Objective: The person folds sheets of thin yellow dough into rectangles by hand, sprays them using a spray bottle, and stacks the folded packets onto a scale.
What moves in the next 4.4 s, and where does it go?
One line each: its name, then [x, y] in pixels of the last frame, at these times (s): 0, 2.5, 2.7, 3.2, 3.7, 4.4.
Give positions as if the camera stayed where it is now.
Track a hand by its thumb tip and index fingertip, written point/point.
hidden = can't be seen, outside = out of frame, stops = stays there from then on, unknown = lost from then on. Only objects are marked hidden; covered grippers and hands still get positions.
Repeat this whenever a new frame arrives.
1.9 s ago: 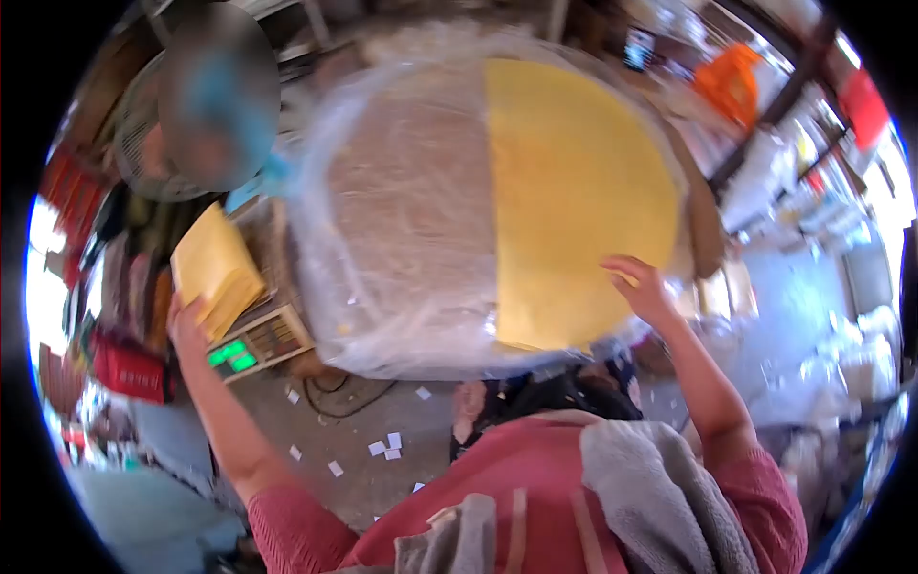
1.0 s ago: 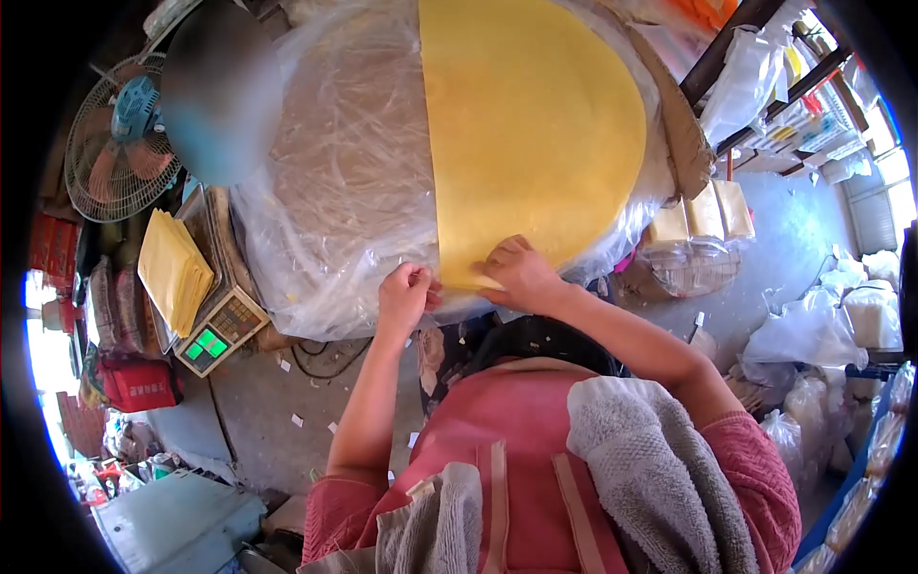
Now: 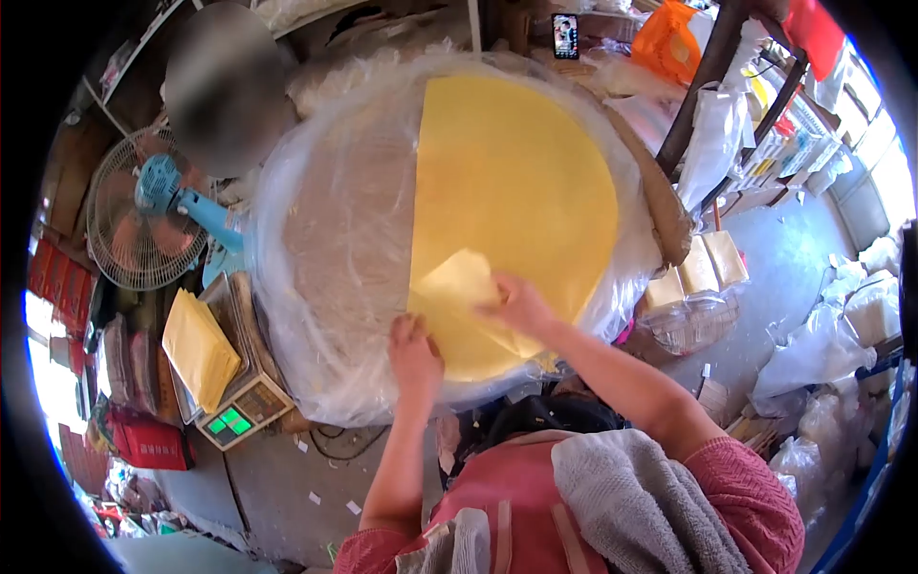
thin yellow dough sheet: [509, 208] [580, 26] [668, 54] [882, 347] [865, 294] [541, 155]
thin yellow dough sheet: [466, 352] [509, 241] [501, 260] [499, 127] stops
left hand: [429, 341]/[414, 315] [495, 200]/[476, 179] [494, 199]/[475, 180] [510, 122]/[503, 120] [696, 343]/[716, 290] [239, 219]/[237, 213]

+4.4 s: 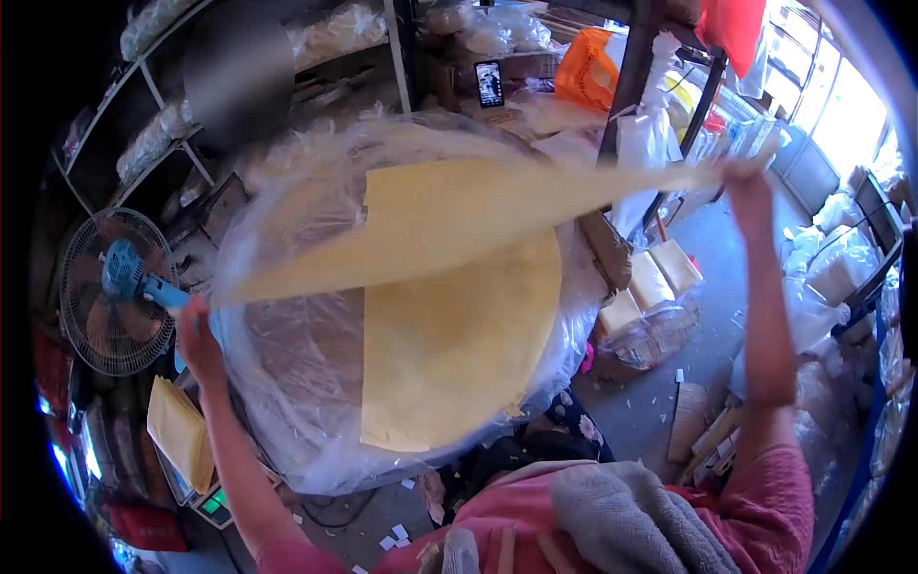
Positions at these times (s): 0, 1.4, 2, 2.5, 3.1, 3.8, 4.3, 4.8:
thin yellow dough sheet: [466, 222] [434, 288] [425, 286] [412, 290] [394, 290] [396, 315] [413, 309] [420, 311]
left hand: [204, 310]/[201, 304] [294, 320]/[295, 324] [336, 323]/[325, 301] [290, 334]/[274, 319] [432, 348]/[424, 317] [433, 345]/[419, 318] [412, 332]/[405, 311] [380, 310]/[369, 284]
right hand: [732, 167]/[725, 166] [606, 296]/[610, 275] [436, 366]/[423, 341] [504, 343]/[499, 309] [433, 232]/[436, 222] [442, 299]/[434, 290] [447, 309]/[439, 304] [506, 257]/[489, 247]

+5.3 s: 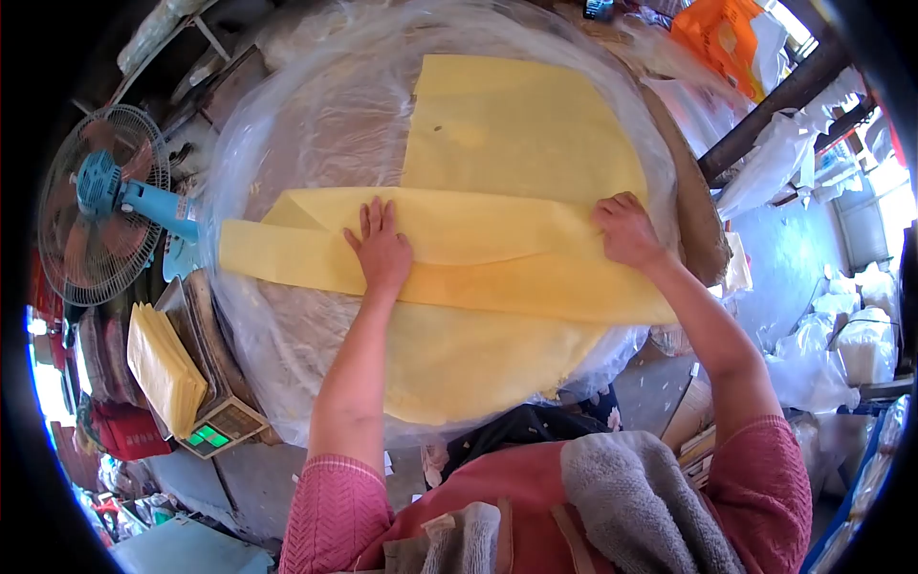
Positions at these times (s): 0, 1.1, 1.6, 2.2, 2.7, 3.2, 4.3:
thin yellow dough sheet: [459, 251] [470, 248] [494, 251] [532, 242] [548, 252] [538, 233] [524, 234]
left hand: [398, 236]/[388, 203] [465, 317]/[468, 282] [431, 257]/[437, 232] [510, 338]/[530, 317] [468, 321]/[490, 301] [484, 289]/[470, 279] [478, 322]/[467, 306]
right hand: [607, 228]/[600, 220] [591, 222]/[596, 214] [573, 278]/[589, 296] [611, 292]/[614, 293] [616, 306]/[589, 282] [592, 290]/[596, 288] [569, 268]/[585, 268]

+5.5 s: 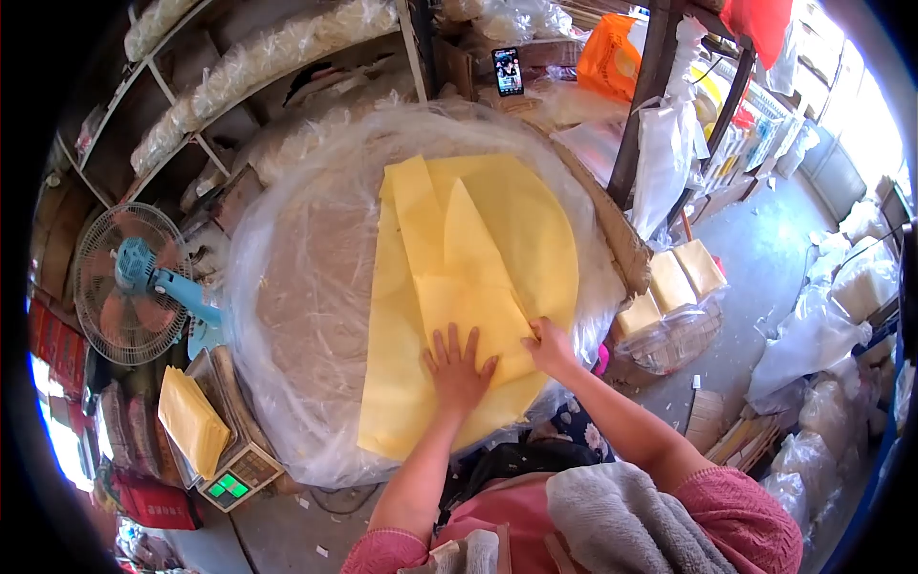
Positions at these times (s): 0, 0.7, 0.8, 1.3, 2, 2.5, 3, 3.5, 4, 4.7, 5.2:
thin yellow dough sheet: [466, 287] [463, 292] [462, 289] [461, 277] [473, 310] [473, 308] [471, 306] [470, 307] [473, 320] [460, 297] [470, 292]
left hand: [493, 360]/[474, 330] [462, 307]/[438, 281] [461, 307]/[438, 282] [417, 249]/[411, 247] [413, 291]/[410, 271] [461, 342]/[450, 319] [476, 383]/[462, 339] [449, 383]/[462, 357] [429, 368]/[437, 352] [426, 331]/[416, 327] [455, 297]/[433, 273]
right hand: [523, 337]/[533, 323] [497, 335]/[500, 303] [497, 334]/[498, 304] [483, 230]/[487, 226] [491, 219]/[489, 223] [493, 275]/[499, 246] [490, 314]/[474, 293] [529, 333]/[501, 324] [521, 342]/[505, 326] [501, 289]/[520, 297] [484, 290]/[488, 259]

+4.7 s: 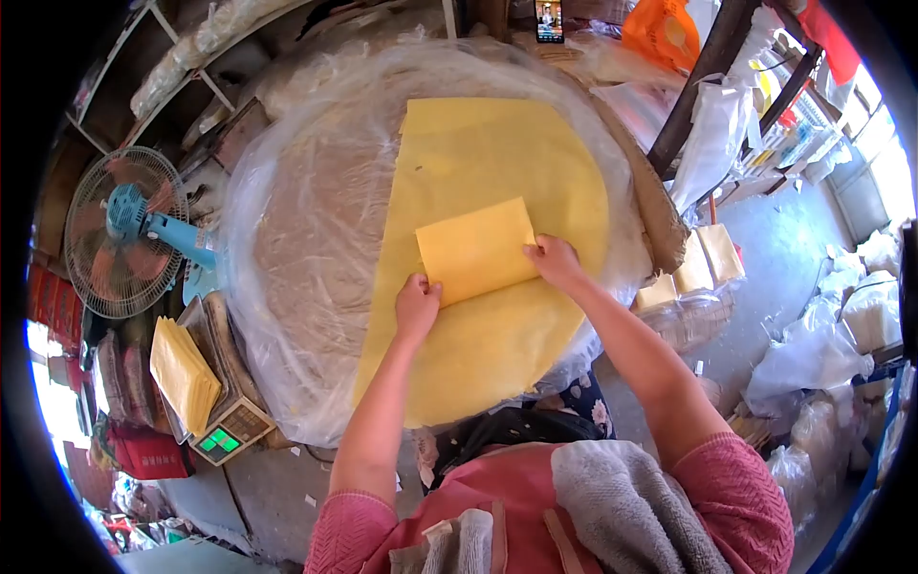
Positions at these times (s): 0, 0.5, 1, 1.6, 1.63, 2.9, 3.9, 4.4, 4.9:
thin yellow dough sheet: [478, 251] [489, 246] [485, 254] [314, 273] [282, 284] [172, 370] stops
thin yellow dough sheet: [488, 175] [488, 175] [488, 175] [488, 175] [488, 175] [488, 175] [488, 175] [512, 280] [602, 300]
left hand: [438, 285]/[426, 280] [473, 250]/[451, 222] [474, 251]/[453, 225] [282, 311]/[266, 287] [255, 323]/[239, 299] [170, 429]/[169, 420] outside [377, 341]/[391, 333] [396, 214]/[419, 206]
right hand: [525, 247]/[544, 259] [506, 246]/[514, 213] [495, 248]/[495, 214] [571, 250]/[573, 223] [576, 251]/[579, 224] [187, 381]/[193, 355] [441, 411]/[423, 385] [666, 363]/[627, 347] [831, 468]/[832, 432]

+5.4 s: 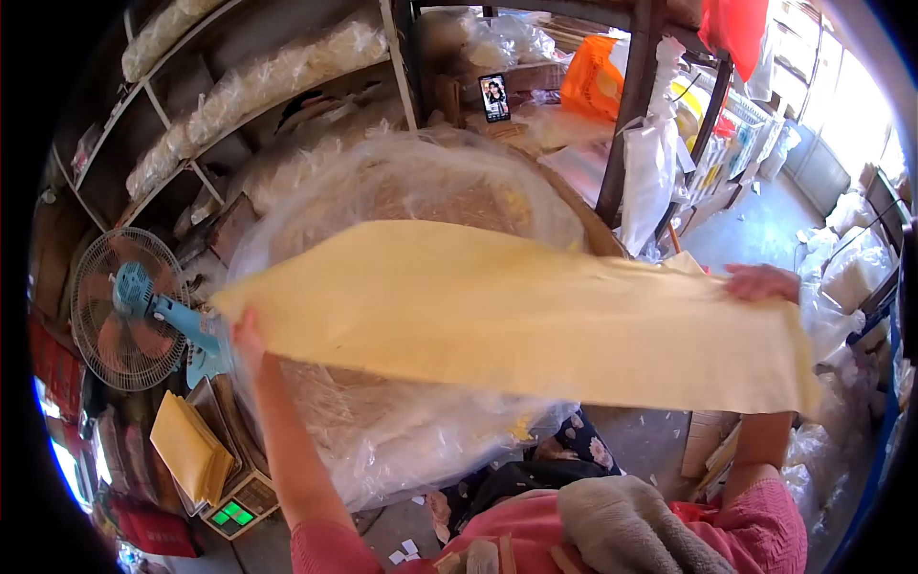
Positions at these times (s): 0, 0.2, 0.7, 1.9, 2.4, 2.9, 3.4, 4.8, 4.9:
thin yellow dough sheet: [495, 309] [460, 310] [417, 314] [418, 296] [420, 294] [415, 293] [415, 293] [398, 311] [397, 314]
left hand: [253, 307]/[251, 300] [252, 366]/[241, 357] [277, 386]/[256, 372] [263, 361]/[266, 366] [295, 336]/[290, 330] [404, 340]/[390, 317] [303, 352]/[287, 339] [396, 310]/[378, 293] [366, 302]/[360, 295]
right hand: [772, 312]/[753, 299] [645, 299]/[638, 293] [587, 369]/[558, 331] [599, 287]/[603, 285] [573, 279]/[583, 274] [527, 302]/[516, 278] [533, 315]/[527, 291] [427, 287]/[421, 279] [431, 297]/[425, 288]

